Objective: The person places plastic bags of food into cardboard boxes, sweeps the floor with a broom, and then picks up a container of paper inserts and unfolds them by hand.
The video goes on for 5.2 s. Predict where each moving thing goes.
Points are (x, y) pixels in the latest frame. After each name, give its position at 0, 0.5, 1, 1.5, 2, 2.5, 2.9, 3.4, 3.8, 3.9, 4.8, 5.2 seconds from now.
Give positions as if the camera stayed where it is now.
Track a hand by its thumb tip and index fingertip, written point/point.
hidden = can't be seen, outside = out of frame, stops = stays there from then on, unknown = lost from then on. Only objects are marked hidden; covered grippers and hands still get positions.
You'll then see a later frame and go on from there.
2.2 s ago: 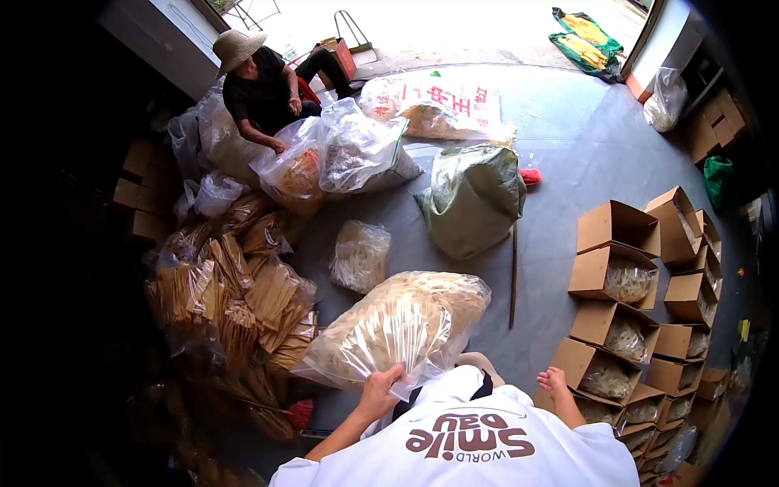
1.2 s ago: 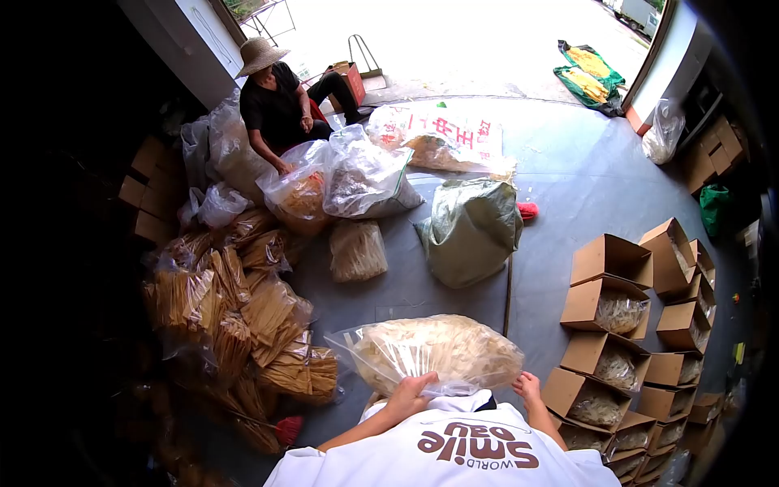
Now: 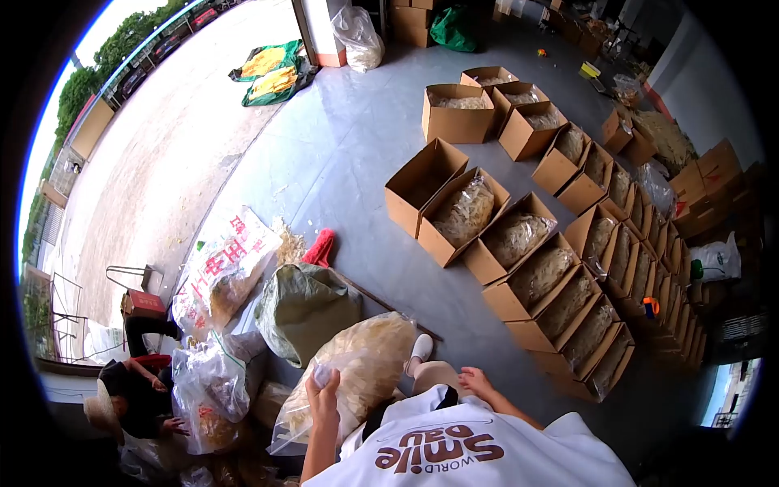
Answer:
clear plastic bag of pale dried food: (351, 375) (379, 268) (402, 227) (419, 182) (425, 187) (425, 187) (425, 187) (425, 187) (425, 187) (425, 187) (434, 203) (427, 193)
open cardboard box: (425, 183) (425, 183) (425, 183) (425, 183) (425, 183) (425, 183) (425, 183) (425, 183) (425, 183) (425, 183) (438, 197) (436, 196)
left hand: (334, 371)/(328, 368) (355, 228)/(347, 228) (408, 127)/(406, 129) (429, 97)/(429, 100) (334, 235)/(324, 237) (384, 223)/(371, 223) (410, 284)/(393, 286) (417, 285)/(399, 291) (408, 243)/(390, 242) (408, 223)/(391, 220) (395, 195)/(387, 176) (391, 199)/(388, 179)
right hand: (459, 375)/(459, 368) (451, 299)/(437, 303) (431, 209)/(412, 212) (445, 161)/(427, 159) (439, 200)/(441, 215) (449, 223)/(452, 226) (435, 203)/(436, 199) (411, 213)/(410, 207) (411, 212)/(409, 208) (413, 201)/(410, 199) (445, 161)/(449, 164) (444, 155)/(447, 160)

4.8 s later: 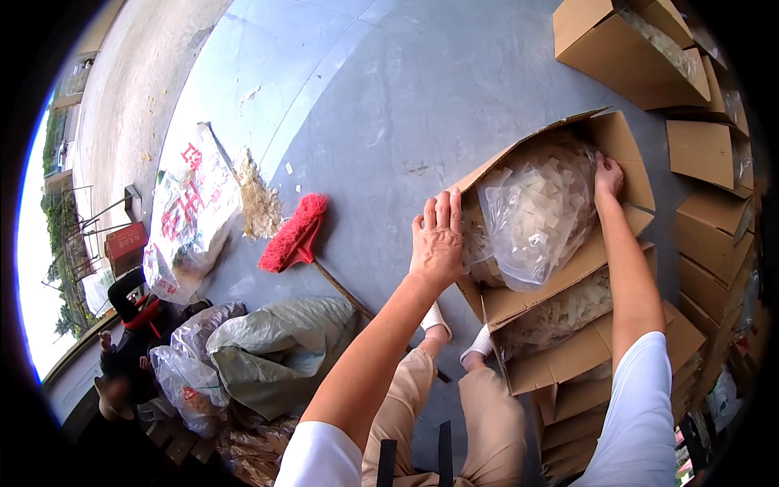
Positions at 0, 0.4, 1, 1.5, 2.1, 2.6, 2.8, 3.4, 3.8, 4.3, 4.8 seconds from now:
open cardboard box: (548, 217) (549, 218) (552, 220) (509, 196) stops
left hand: (455, 250)/(452, 192) (444, 249)/(452, 196) (445, 255)/(457, 200) (386, 435)/(382, 410) outside outside outside outside outside outside outside/(420, 483)
right hand: (598, 153)/(602, 160) (620, 184)/(617, 199) (623, 223)/(618, 224) (506, 434)/(507, 420) (565, 429)/(562, 412) (537, 458)/(533, 444) (536, 466)/(531, 452) outside outside outside/(384, 482) (421, 385)/(416, 375)

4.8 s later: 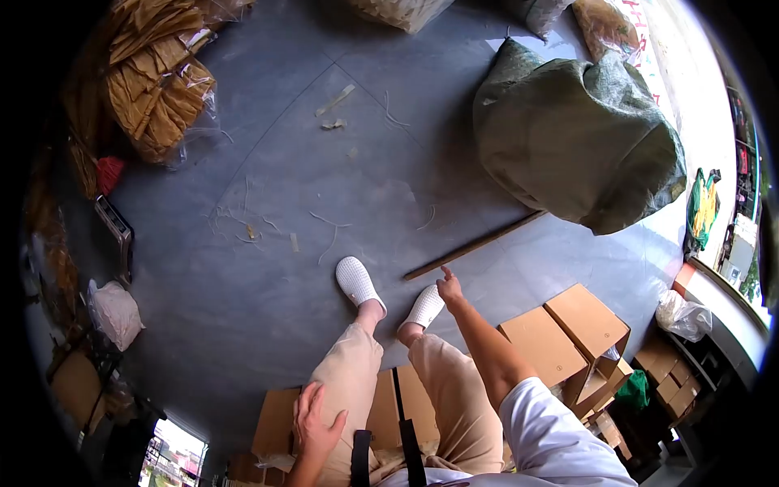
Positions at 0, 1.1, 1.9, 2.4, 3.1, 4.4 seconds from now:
red broom with wooden handle: (505, 231) (628, 353) (283, 411) (242, 353) (350, 379) (173, 412)
left hand: (344, 415)/(323, 389) (355, 468)/(327, 441) outside outside outside outside
right hand: (438, 281)/(442, 266) (620, 429)/(613, 434) outside (399, 471)/(369, 448) outside (177, 455)/(171, 443)

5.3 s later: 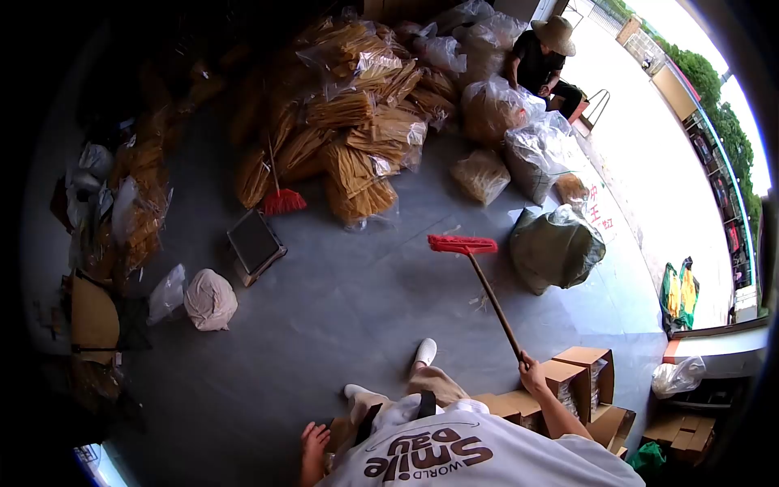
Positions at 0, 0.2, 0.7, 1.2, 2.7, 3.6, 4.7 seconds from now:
red broom with wooden handle: (489, 292) (465, 260) (478, 275) (509, 263) (500, 350) (523, 292) (549, 351)
left hand: (316, 427)/(313, 422) (346, 401)/(341, 395) (342, 380)/(336, 375) (334, 300)/(332, 296) (388, 279)/(384, 274) (376, 270)/(371, 265) (525, 248)/(518, 246)
right hand: (521, 362)/(523, 350) (507, 315)/(504, 306) (520, 331)/(518, 323) (525, 330)/(527, 324) (459, 418)/(464, 416) (515, 357)/(520, 352) (518, 406)/(521, 407)

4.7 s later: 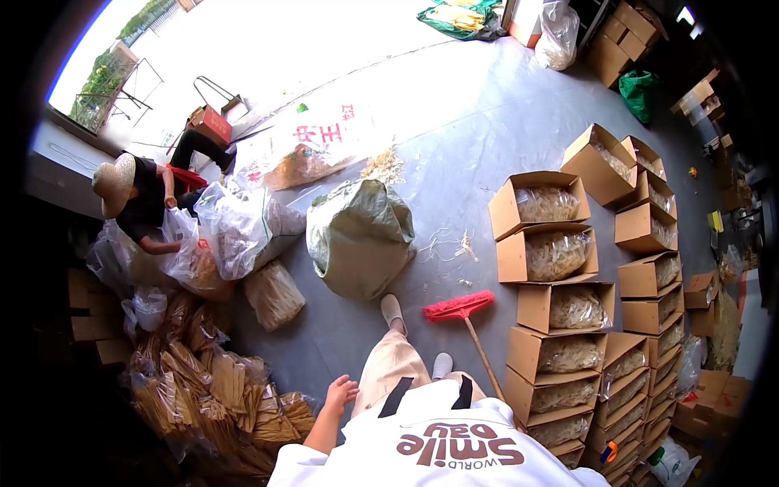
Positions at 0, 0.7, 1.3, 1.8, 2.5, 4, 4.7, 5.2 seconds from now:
red broom with wooden handle: (480, 349) (449, 242) (442, 222) (448, 234) (460, 243) (424, 257) (423, 268) (422, 270)
green woven sack: (360, 237) (360, 237) (358, 238) (353, 232) (347, 241) (374, 254) (369, 257) (366, 263)
left hand: (349, 382)/(346, 375) (361, 193)/(354, 169) (345, 281)/(350, 277) (346, 292)/(355, 276) (343, 334)/(348, 316) (347, 320)/(317, 297) (288, 292)/(297, 295) (281, 296)/(297, 306)
right hand: (515, 436)/(520, 424) (485, 314)/(492, 305) (481, 271)/(485, 262) (490, 276)/(493, 267) (504, 277)/(508, 271) (418, 312)/(418, 310) (410, 319)/(415, 316) (412, 324)/(413, 320)

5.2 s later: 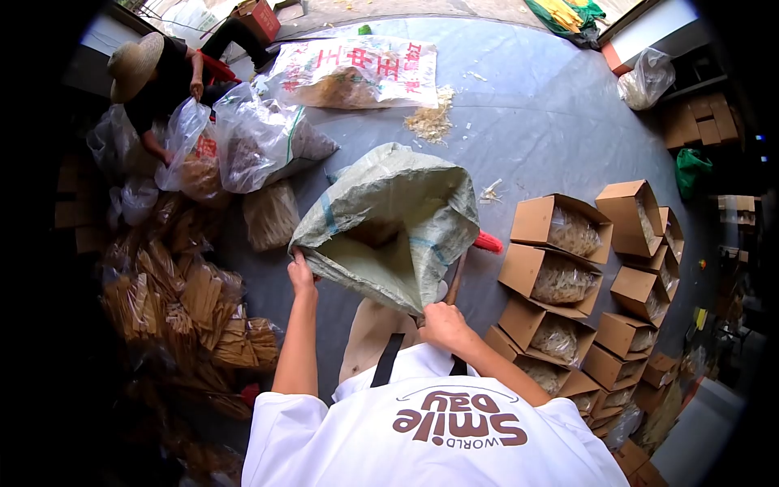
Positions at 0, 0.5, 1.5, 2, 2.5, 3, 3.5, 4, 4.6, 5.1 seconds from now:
red broom with wooden handle: (459, 275) (459, 276) (455, 268) (447, 263) (450, 269) (452, 272) (457, 277) (458, 277) (461, 288) (473, 285)
green woven sack: (389, 226) (387, 226) (359, 221) (357, 211) (365, 216) (367, 220) (376, 223) (375, 224) (385, 239) (387, 236)
left hand: (293, 245)/(308, 261) (294, 240)/(294, 237) (294, 234)/(293, 227) (270, 205)/(282, 214) (278, 220)/(287, 243) (278, 223)/(297, 245) (286, 222)/(301, 240) (290, 224)/(298, 251) (303, 242)/(314, 267) (289, 241)/(306, 248)
right hand: (431, 327)/(432, 321) (433, 329)/(438, 325) (433, 318)/(436, 294) (432, 317)/(440, 286) (436, 316)/(439, 291) (439, 318)/(443, 294) (441, 321)/(446, 297) (444, 321)/(447, 302) (448, 327)/(451, 313) (462, 322)/(467, 302)

